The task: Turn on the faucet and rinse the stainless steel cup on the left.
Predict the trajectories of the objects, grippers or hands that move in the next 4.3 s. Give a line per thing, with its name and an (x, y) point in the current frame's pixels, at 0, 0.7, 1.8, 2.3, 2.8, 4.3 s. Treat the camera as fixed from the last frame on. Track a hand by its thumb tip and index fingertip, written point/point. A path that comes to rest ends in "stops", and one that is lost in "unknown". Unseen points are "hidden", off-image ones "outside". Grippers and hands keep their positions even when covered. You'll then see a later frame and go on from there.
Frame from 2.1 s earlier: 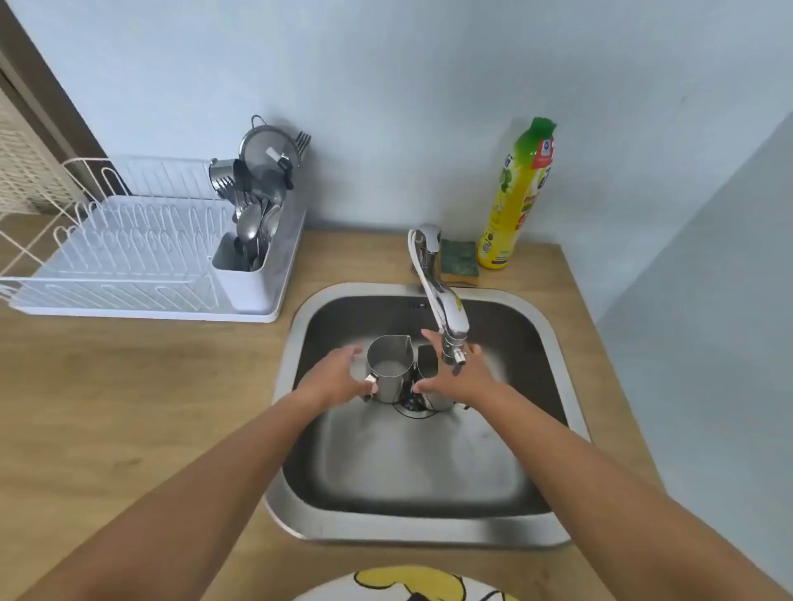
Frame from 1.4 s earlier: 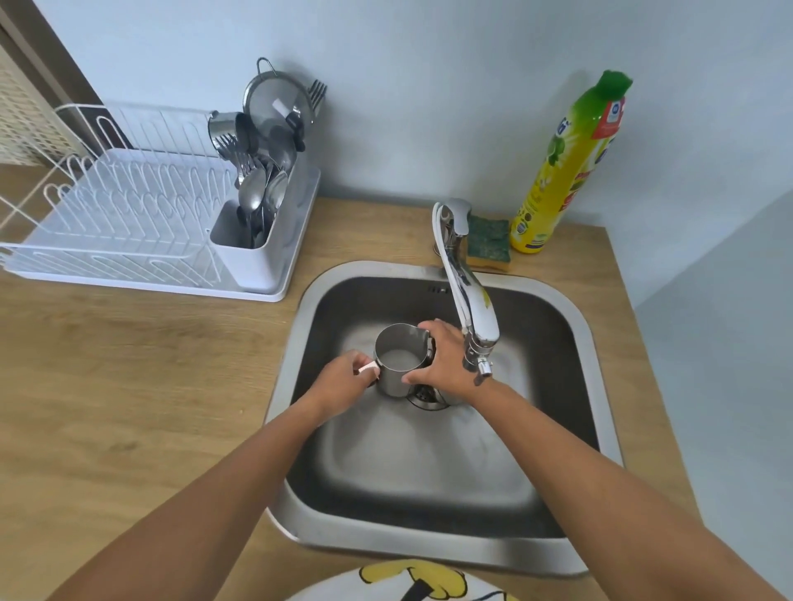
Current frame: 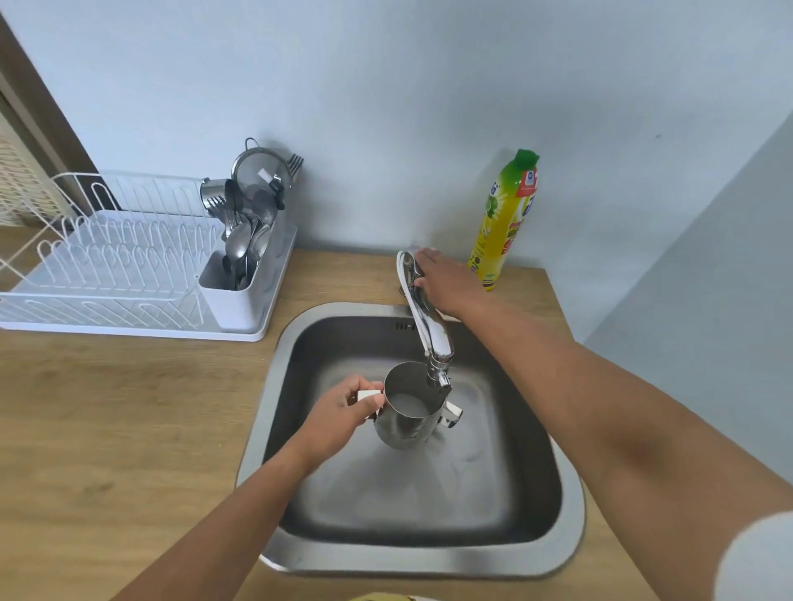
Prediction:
stainless steel cup with handle: (410, 404) (417, 402) (417, 407) (418, 414) (418, 419) (421, 420)
stainless steel cup with handle: (439, 410) (439, 410) (448, 411) (456, 390) (475, 388) (473, 379)
left hand: (380, 396)/(379, 402) (388, 394)/(391, 401) (386, 398)/(384, 410) (387, 404)/(384, 415) (388, 409)/(385, 418) (392, 406)/(394, 412)
right hand: (418, 277)/(415, 249) (425, 267)/(413, 247) (442, 419)/(447, 426) (468, 411)/(468, 417) (472, 408)/(486, 369) (420, 440)/(436, 395)

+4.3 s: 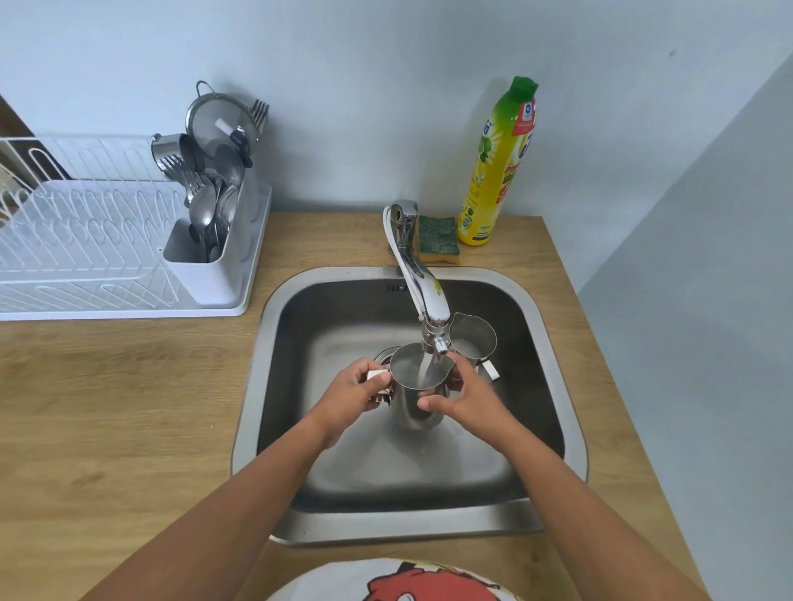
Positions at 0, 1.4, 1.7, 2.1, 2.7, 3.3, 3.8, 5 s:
stainless steel cup with handle: (419, 385) (427, 397) (450, 402) (464, 371) (420, 380) (419, 376) (412, 394) (412, 393)
left hand: (388, 373)/(390, 379) (394, 369)/(399, 390) (409, 391)/(412, 397) (422, 379)/(427, 379) (389, 370)/(387, 372) (387, 372)/(385, 373) (384, 384)/(382, 384) (383, 380)/(383, 379)
right hand: (419, 405)/(433, 358) (414, 370)/(428, 385) (430, 408)/(455, 369) (447, 405)/(480, 341) (416, 405)/(436, 352) (418, 403)/(436, 351) (414, 408)/(433, 361) (414, 400)/(432, 360)

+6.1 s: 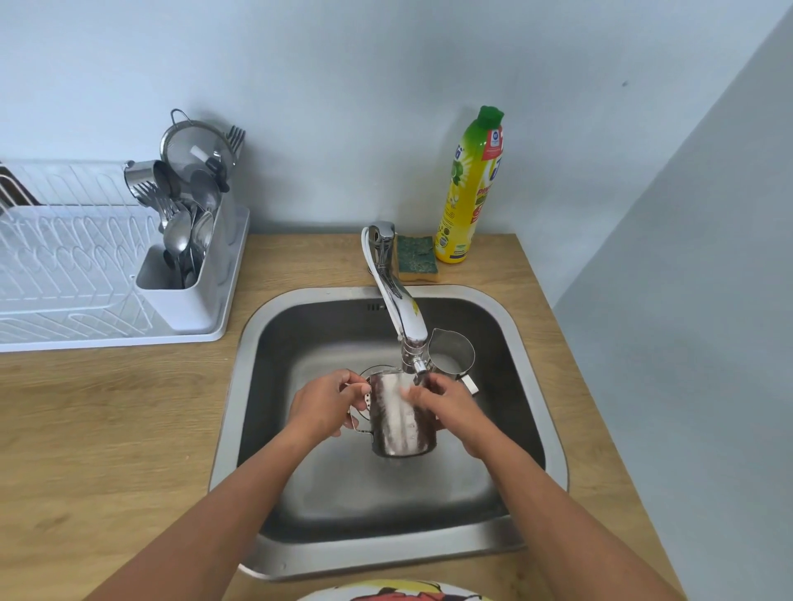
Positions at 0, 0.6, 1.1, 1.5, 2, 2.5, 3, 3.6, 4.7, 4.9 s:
stainless steel cup with handle: (401, 414) (407, 423) (413, 420) (431, 417) (417, 388) (430, 431) (401, 370) (379, 431) (411, 373) (387, 387)
left hand: (363, 385)/(368, 391) (372, 394)/(370, 410) (377, 391)/(377, 400) (392, 405)/(394, 413) (375, 392)/(378, 385) (385, 414)/(387, 418) (363, 397)/(364, 388) (339, 398)/(344, 407) (367, 377)/(374, 374) (356, 362)/(360, 367)
right hand: (402, 392)/(407, 390) (410, 377)/(417, 405) (396, 404)/(418, 390) (411, 425)/(442, 406) (407, 426)/(428, 363) (426, 436)/(437, 390) (402, 408)/(408, 345) (380, 432)/(397, 393) (404, 410)/(421, 345) (392, 414)/(408, 360)

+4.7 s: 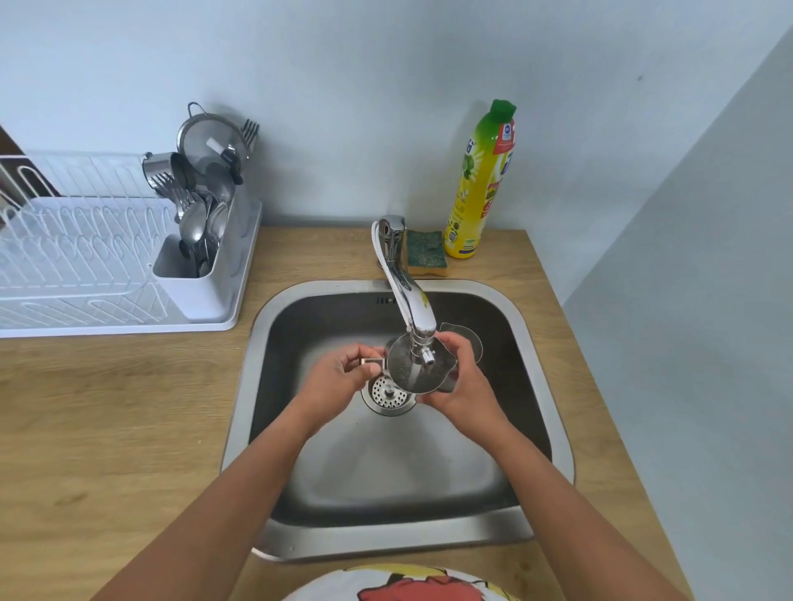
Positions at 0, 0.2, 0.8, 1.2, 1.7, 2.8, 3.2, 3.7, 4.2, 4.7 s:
stainless steel cup with handle: (419, 364) (395, 378) (405, 385) (408, 391) (410, 398) (416, 412) (426, 413) (437, 396) (423, 366) (401, 390)
left hand: (376, 367)/(382, 365) (365, 353)/(369, 358) (372, 371)/(375, 377) (375, 373)/(379, 377) (371, 369)/(376, 376) (379, 378)/(383, 398) (386, 389)/(391, 402) (398, 394)/(403, 395) (389, 379)/(391, 379) (375, 356)/(374, 366)
right hand: (412, 400)/(430, 337) (399, 404)/(416, 352) (410, 411)/(419, 358) (412, 411)/(420, 359) (413, 395)/(424, 360) (419, 368)/(423, 395) (408, 403)/(434, 366) (414, 409)/(439, 342) (420, 404)/(432, 330) (402, 404)/(420, 361)

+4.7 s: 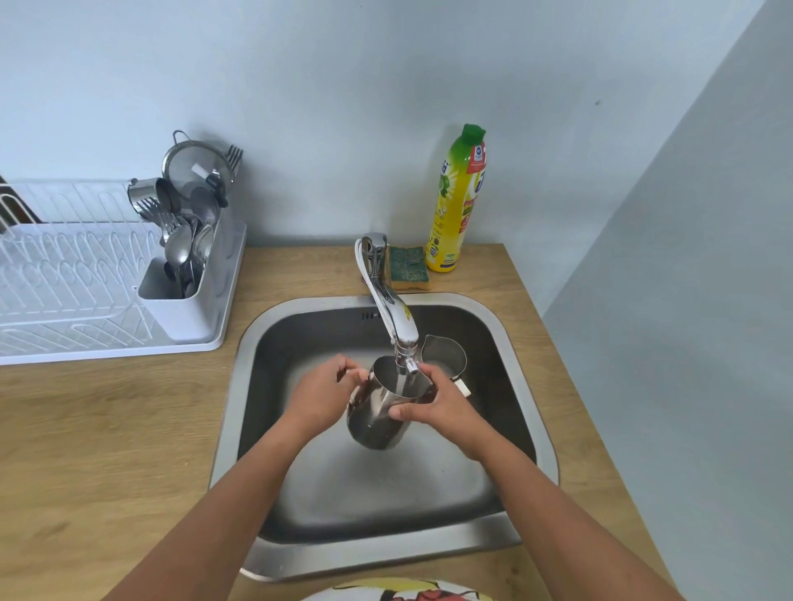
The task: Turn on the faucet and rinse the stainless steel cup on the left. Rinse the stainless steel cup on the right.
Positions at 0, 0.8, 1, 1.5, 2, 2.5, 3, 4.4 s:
stainless steel cup with handle: (388, 401) (405, 407) (412, 417) (413, 425) (413, 432) (402, 423) (353, 391) (325, 374)
stainless steel cup with handle: (442, 362) (442, 362) (442, 362) (442, 362) (442, 362) (442, 363) (436, 368) (407, 417)
left hand: (361, 370)/(361, 379) (369, 391)/(371, 400) (376, 395)/(378, 403) (375, 387)/(378, 401) (382, 400)/(383, 422) (363, 397)/(369, 412) (323, 390)/(323, 397) (401, 455)/(394, 395)
right hand: (390, 415)/(405, 372) (399, 424)/(410, 374) (407, 420)/(416, 377) (405, 398)/(421, 395) (418, 378)/(427, 416) (452, 372)/(472, 378) (446, 389)/(447, 405) (436, 416)/(446, 431)

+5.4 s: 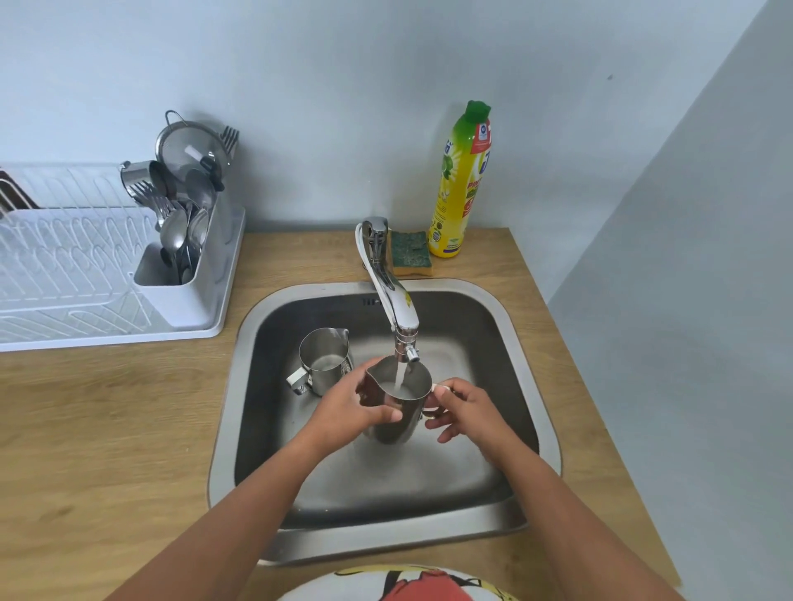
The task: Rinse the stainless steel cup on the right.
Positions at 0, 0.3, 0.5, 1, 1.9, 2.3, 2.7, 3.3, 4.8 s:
stainless steel cup with handle: (396, 399) (401, 430) (407, 412) (410, 411) (405, 416) (402, 417) (399, 409) (405, 379) (423, 399)
left hand: (398, 419)/(390, 365) (399, 422)/(391, 409) (406, 427)/(400, 395) (412, 425)/(395, 385) (396, 364)/(406, 404) (394, 372)/(398, 402) (395, 412)/(378, 377) (403, 417)/(394, 357) (409, 435)/(397, 379)
right hand: (436, 390)/(430, 400) (433, 388)/(434, 402) (444, 387)/(444, 399) (445, 386)/(446, 398) (441, 378)/(444, 401) (436, 376)/(439, 396) (432, 379)/(434, 390) (437, 376)/(438, 381) (442, 375)/(461, 387)

